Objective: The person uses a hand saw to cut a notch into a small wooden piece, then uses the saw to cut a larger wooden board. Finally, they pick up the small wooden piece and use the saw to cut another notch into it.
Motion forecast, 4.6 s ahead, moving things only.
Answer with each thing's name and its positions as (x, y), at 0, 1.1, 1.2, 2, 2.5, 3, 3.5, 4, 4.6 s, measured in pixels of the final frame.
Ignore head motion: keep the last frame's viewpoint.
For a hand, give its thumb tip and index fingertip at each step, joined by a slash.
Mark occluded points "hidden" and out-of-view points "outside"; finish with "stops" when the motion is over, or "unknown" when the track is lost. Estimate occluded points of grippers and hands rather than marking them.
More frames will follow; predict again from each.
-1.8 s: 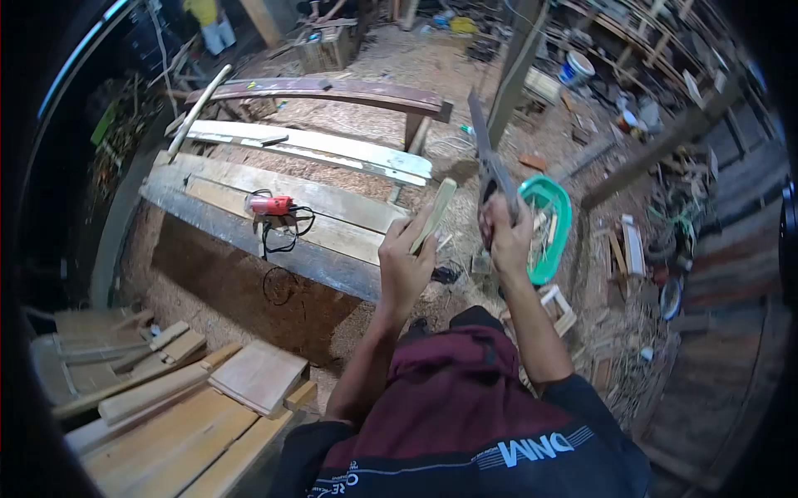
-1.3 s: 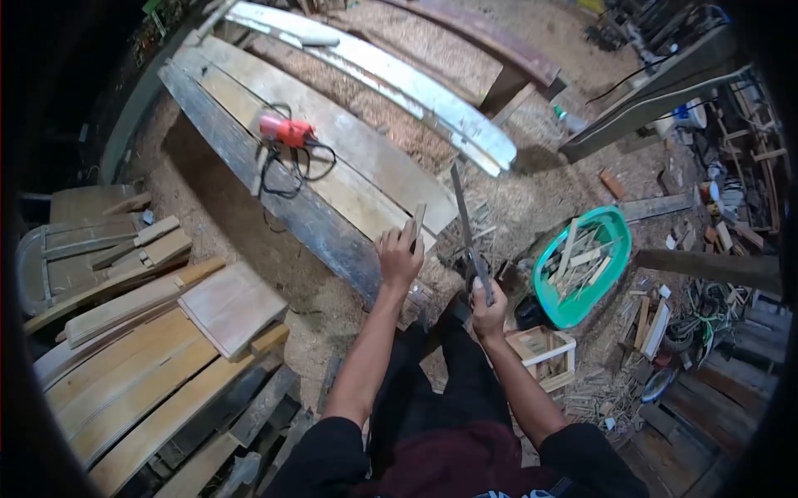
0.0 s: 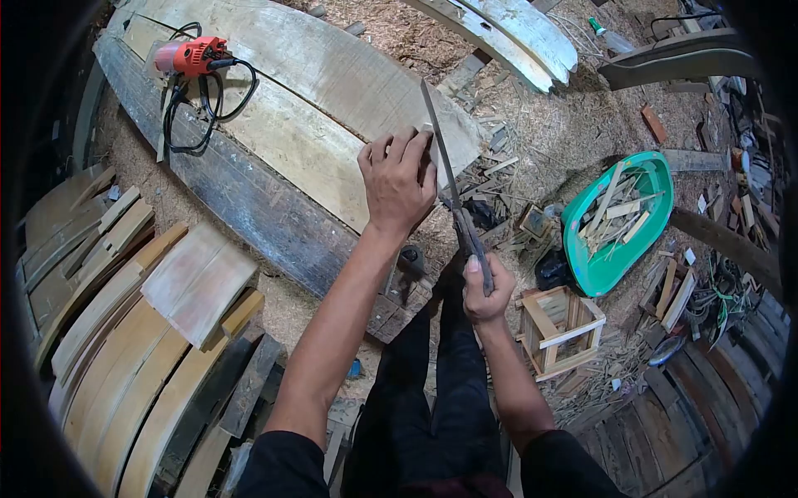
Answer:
hand saw: (454, 197) (454, 198) (454, 194) (455, 196) (449, 181) (456, 194) (452, 184) (455, 194) (456, 129)
small wooden strip: (424, 143) (424, 142) (425, 142) (424, 142) (424, 144) (424, 144) (424, 145) (424, 144) (434, 107)
left hand: (427, 166)/(427, 132) (430, 164)/(427, 133) (429, 165)/(426, 135) (422, 151)/(414, 140) (418, 152)/(413, 142) (419, 153)/(415, 140) (418, 153)/(413, 142) (418, 152)/(414, 141) (426, 100)/(409, 76)
right hand: (469, 259)/(472, 278) (469, 261)/(475, 281) (469, 254)/(476, 276) (467, 262)/(472, 277) (462, 245)/(467, 260) (470, 257)/(473, 271) (466, 249)/(470, 260) (472, 259)/(475, 273) (468, 185)/(476, 202)

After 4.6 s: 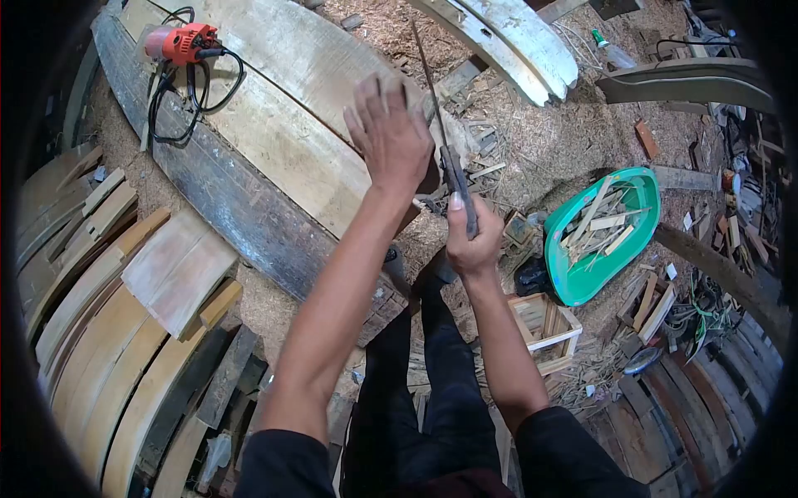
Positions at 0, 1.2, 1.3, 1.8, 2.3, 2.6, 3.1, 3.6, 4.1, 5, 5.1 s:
hand saw: (444, 139) (446, 146) (454, 181) (444, 119) (458, 167) (452, 159) (448, 136) (458, 176) (449, 132) (458, 178) (453, 160)
right hand: (451, 199)/(458, 216) (460, 221)/(459, 234) (463, 248)/(461, 259) (462, 191)/(459, 208) (471, 230)/(468, 252) (467, 231)/(466, 255) (467, 205)/(465, 223) (470, 253)/(468, 267) (466, 202)/(465, 217) (476, 250)/(473, 276) (468, 232)/(467, 257)

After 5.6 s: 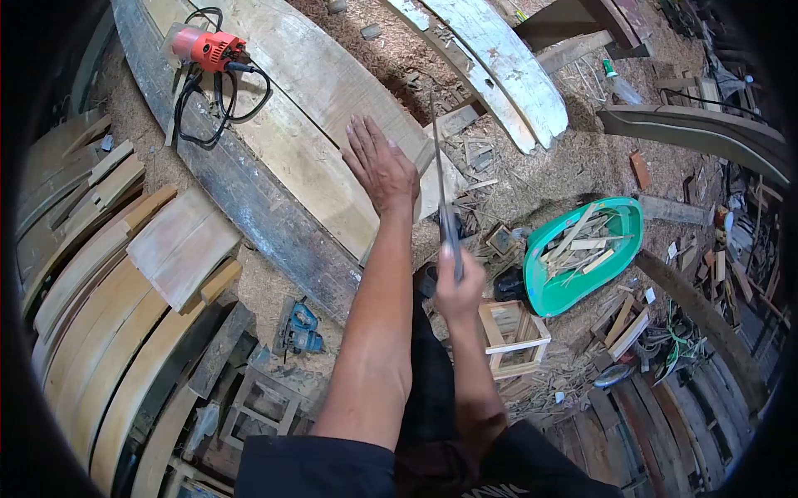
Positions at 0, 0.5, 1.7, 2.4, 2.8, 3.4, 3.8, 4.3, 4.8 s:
hand saw: (441, 193) (445, 212) (439, 161) (441, 182) (441, 180) (441, 197) (437, 173) (442, 192) (439, 218)
right hand: (445, 250)/(442, 268) (450, 273)/(446, 288) (447, 223)/(442, 243) (444, 233)/(443, 254) (447, 234)/(442, 251) (445, 252)/(441, 276) (442, 227)/(439, 247) (447, 250)/(445, 264) (435, 277)/(433, 286)

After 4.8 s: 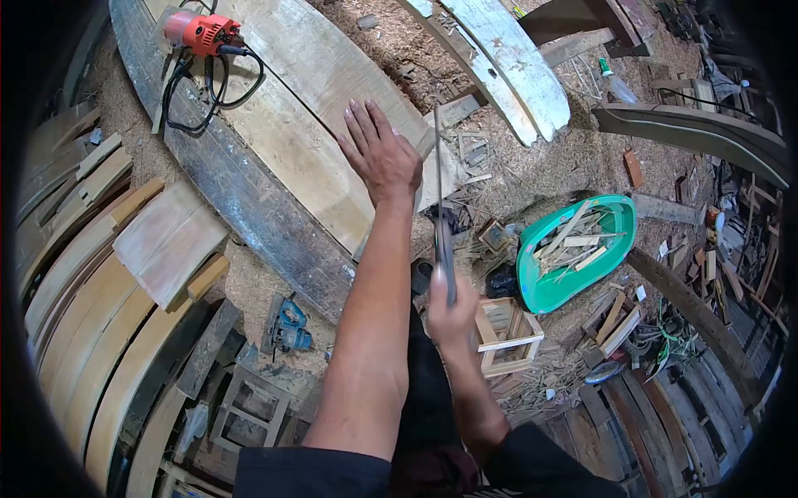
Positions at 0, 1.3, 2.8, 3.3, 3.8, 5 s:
hand saw: (440, 209) (439, 137) (442, 215) (444, 227) (446, 219) (442, 186)
right hand: (437, 272)/(433, 282) (442, 185)/(439, 210) (441, 273)/(436, 279) (439, 282)/(435, 287) (444, 283)/(439, 293) (442, 240)/(435, 252)

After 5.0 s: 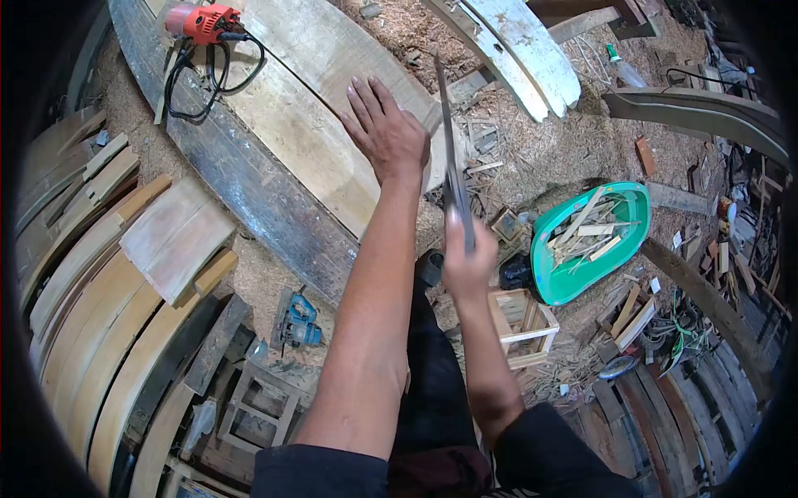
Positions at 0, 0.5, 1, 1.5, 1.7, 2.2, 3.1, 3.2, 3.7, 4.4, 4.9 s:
hand saw: (450, 159) (451, 175) (451, 183) (449, 202) (447, 136) (445, 120) (445, 121) (447, 133) (448, 173) (448, 143) (444, 125)
right hand: (452, 216)/(445, 230) (451, 241)/(447, 254) (450, 244)/(448, 254) (442, 266)/(440, 268) (451, 185)/(449, 205) (452, 165)/(451, 190) (458, 177)/(451, 200) (458, 186)/(451, 210) (456, 240)/(446, 259) (463, 199)/(449, 220) (459, 194)/(449, 215)

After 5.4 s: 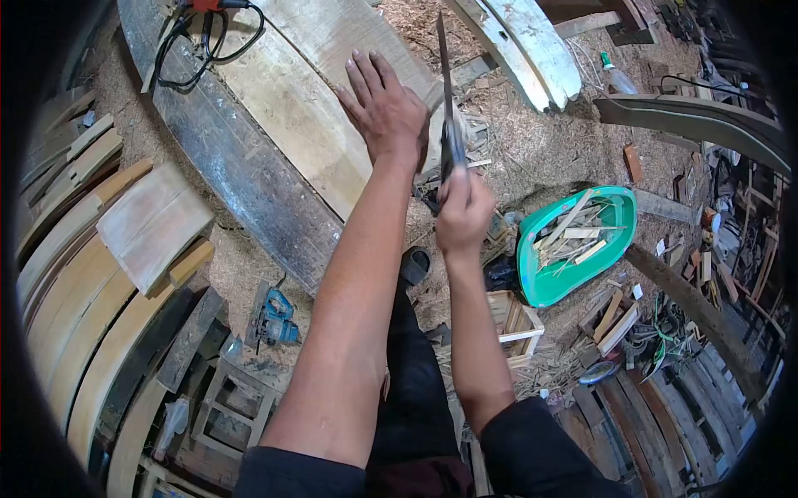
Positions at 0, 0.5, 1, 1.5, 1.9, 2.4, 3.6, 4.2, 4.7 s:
hand saw: (448, 110) (450, 127) (449, 157) (449, 186) (450, 160) (452, 181) (450, 102) (450, 184) (451, 180)
right hand: (458, 176)/(447, 200) (459, 189)/(447, 212) (453, 228)/(443, 250) (449, 248)/(441, 263) (454, 235)/(441, 254) (454, 254)/(444, 275) (457, 161)/(448, 183) (453, 244)/(445, 264) (455, 244)/(443, 260)

